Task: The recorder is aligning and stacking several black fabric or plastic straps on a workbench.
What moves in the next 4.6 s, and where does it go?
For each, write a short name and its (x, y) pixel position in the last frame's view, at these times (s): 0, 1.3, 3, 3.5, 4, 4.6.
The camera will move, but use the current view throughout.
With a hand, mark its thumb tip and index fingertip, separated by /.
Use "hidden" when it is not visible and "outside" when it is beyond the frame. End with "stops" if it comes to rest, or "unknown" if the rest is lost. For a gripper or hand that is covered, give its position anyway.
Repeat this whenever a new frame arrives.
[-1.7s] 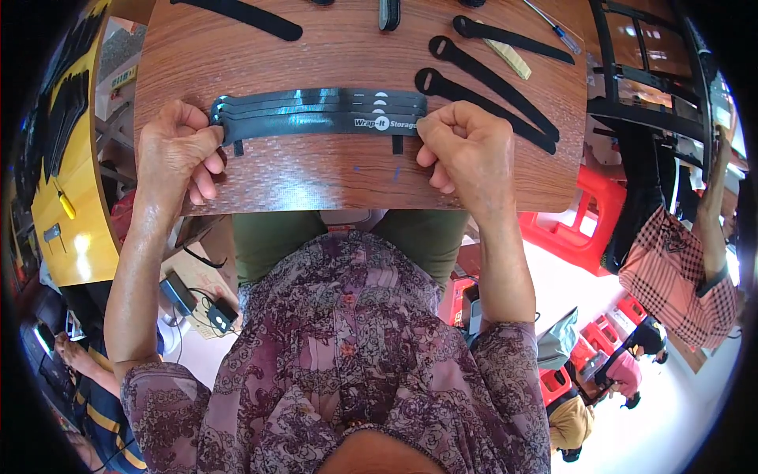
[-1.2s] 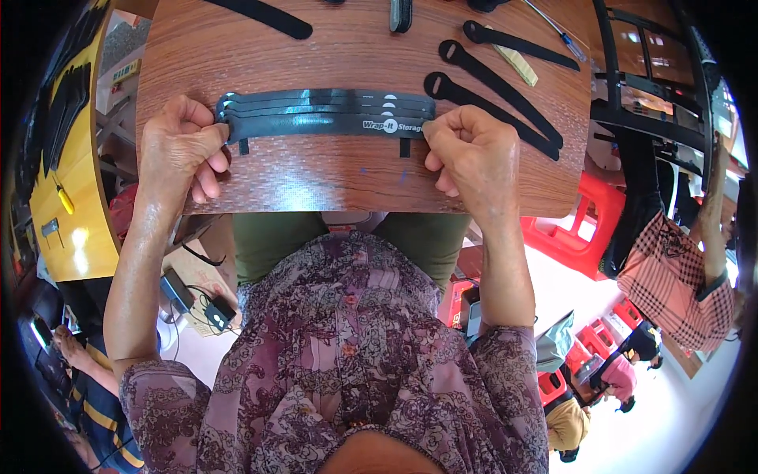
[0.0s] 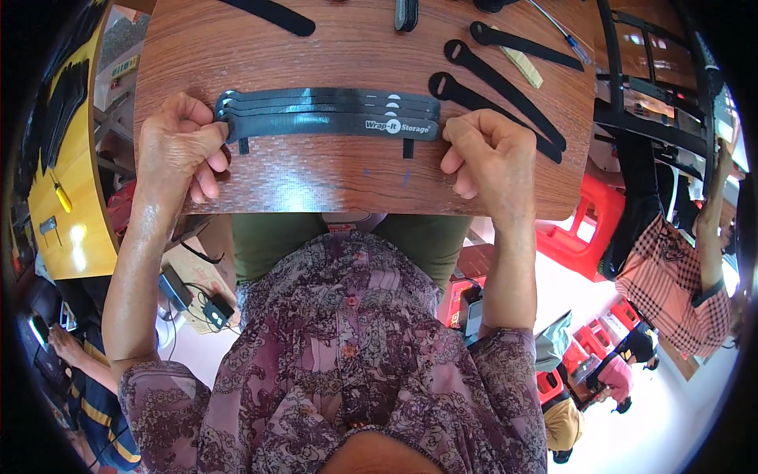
black strap with white logo: (255, 6) (255, 6) (255, 6) (255, 6) (255, 6) (234, 11)
right hand: (454, 122)/(448, 138) (449, 128)/(462, 117) unknown

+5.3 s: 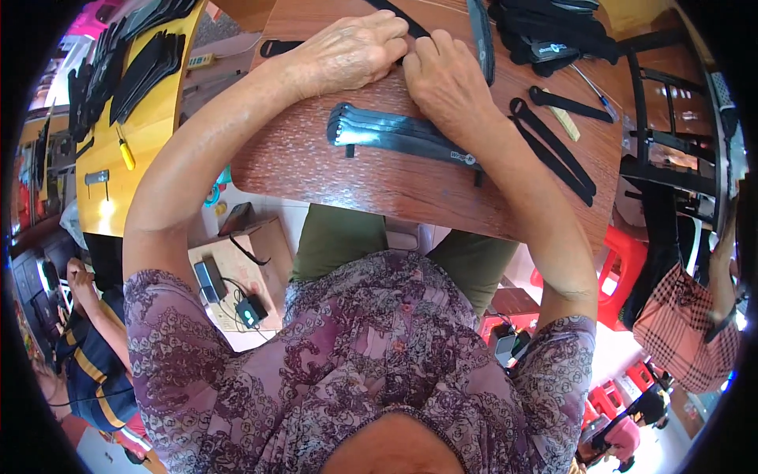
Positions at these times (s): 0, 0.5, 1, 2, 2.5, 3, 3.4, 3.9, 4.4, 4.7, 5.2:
black strap with white logo: (338, 52) (333, 49) (380, 48) (414, 156) stops
left hand: (390, 59)/(397, 47) (391, 60)/(388, 52) (326, 55)/(324, 51) (324, 139)/(326, 146) (323, 137)/(327, 146) (325, 135)/(326, 146) (310, 135)/(314, 146) (315, 135)/(318, 145) stops
right hand: (415, 73)/(420, 68) (419, 72)/(424, 66) (469, 80)/(466, 82) (503, 172)/(500, 168) (500, 169)/(498, 164) (498, 167)/(497, 164) (489, 170)/(488, 170) (492, 174)/(491, 174) (488, 172)/(488, 169) stops

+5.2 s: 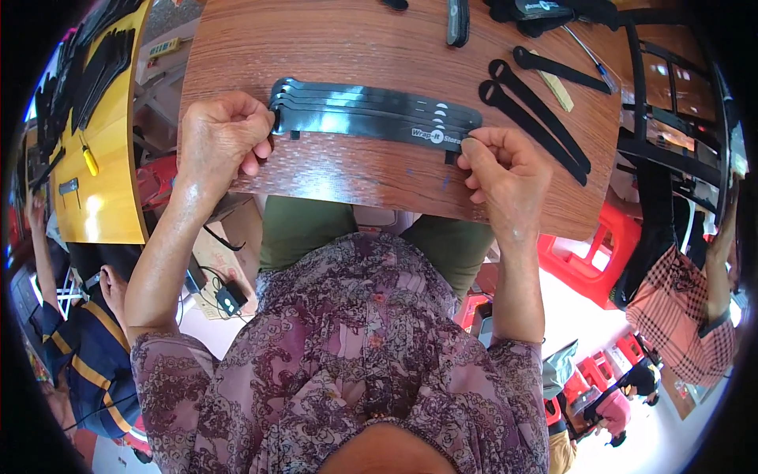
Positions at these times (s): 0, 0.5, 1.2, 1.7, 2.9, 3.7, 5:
right hand: (469, 142)/(469, 138) (473, 141)/(474, 140) (472, 142)/(473, 140) (470, 143)/(470, 140) (469, 142)/(476, 135) (467, 147)/(486, 141) (505, 140)/(501, 141)

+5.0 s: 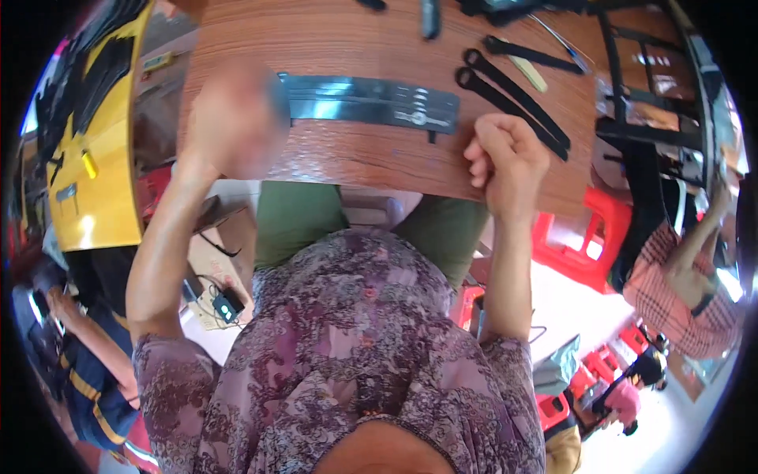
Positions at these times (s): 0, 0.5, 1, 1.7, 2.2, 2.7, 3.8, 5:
black strap with white logo: (370, 2) (370, 2) (370, 2) (370, 2) outside (322, 4) (350, 140) (346, 152)
left hand: (270, 106)/(258, 111) (265, 96)/(261, 102) (258, 115)/(266, 98) (273, 120)/(264, 78) outside (352, 22)/outside (274, 143)/(282, 122) (256, 152)/(257, 141)
right hand: (484, 122)/(481, 124) (460, 126)/(467, 129) (386, 140)/(397, 93) (395, 169)/(432, 115) (458, 135)/(463, 119) (429, 97)/(432, 83) (442, 163)/(445, 145) (448, 172)/(451, 159)

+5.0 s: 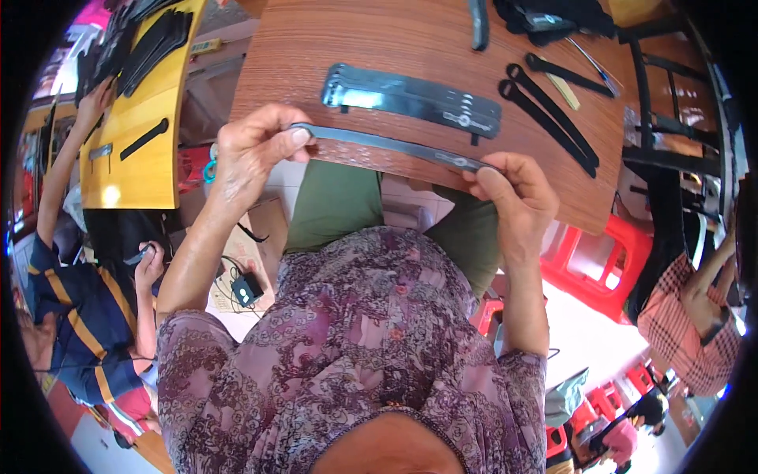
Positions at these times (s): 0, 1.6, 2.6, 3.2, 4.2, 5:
black strap with white logo: (391, 143) (406, 115) (408, 113) (412, 114) stops
left hand: (305, 133)/(306, 124) (322, 101)/(322, 108) (325, 103)/(318, 112) (319, 100)/(314, 110) stops
right hand: (484, 172)/(486, 161) (494, 137)/(493, 132) (494, 137)/(494, 131) (488, 136)/(491, 129) stops

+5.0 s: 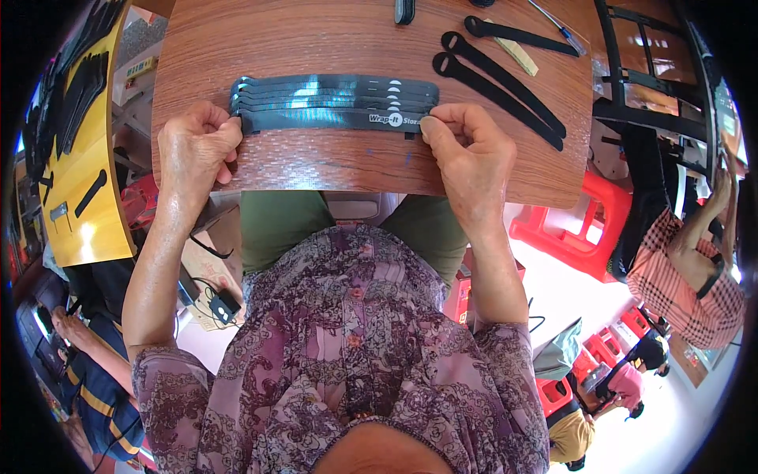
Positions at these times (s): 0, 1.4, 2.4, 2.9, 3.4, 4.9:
left hand: (236, 121)/(233, 132) (237, 120)/(233, 132) (237, 119)/(235, 131) (239, 119)/(234, 131) (237, 110)/(228, 113) (259, 192)/(204, 102)
right hand: (429, 122)/(434, 115) (430, 121)/(447, 108) (432, 118)/(449, 106) (442, 119)/(452, 111) (448, 111)/(446, 110) (389, 170)/(434, 100)

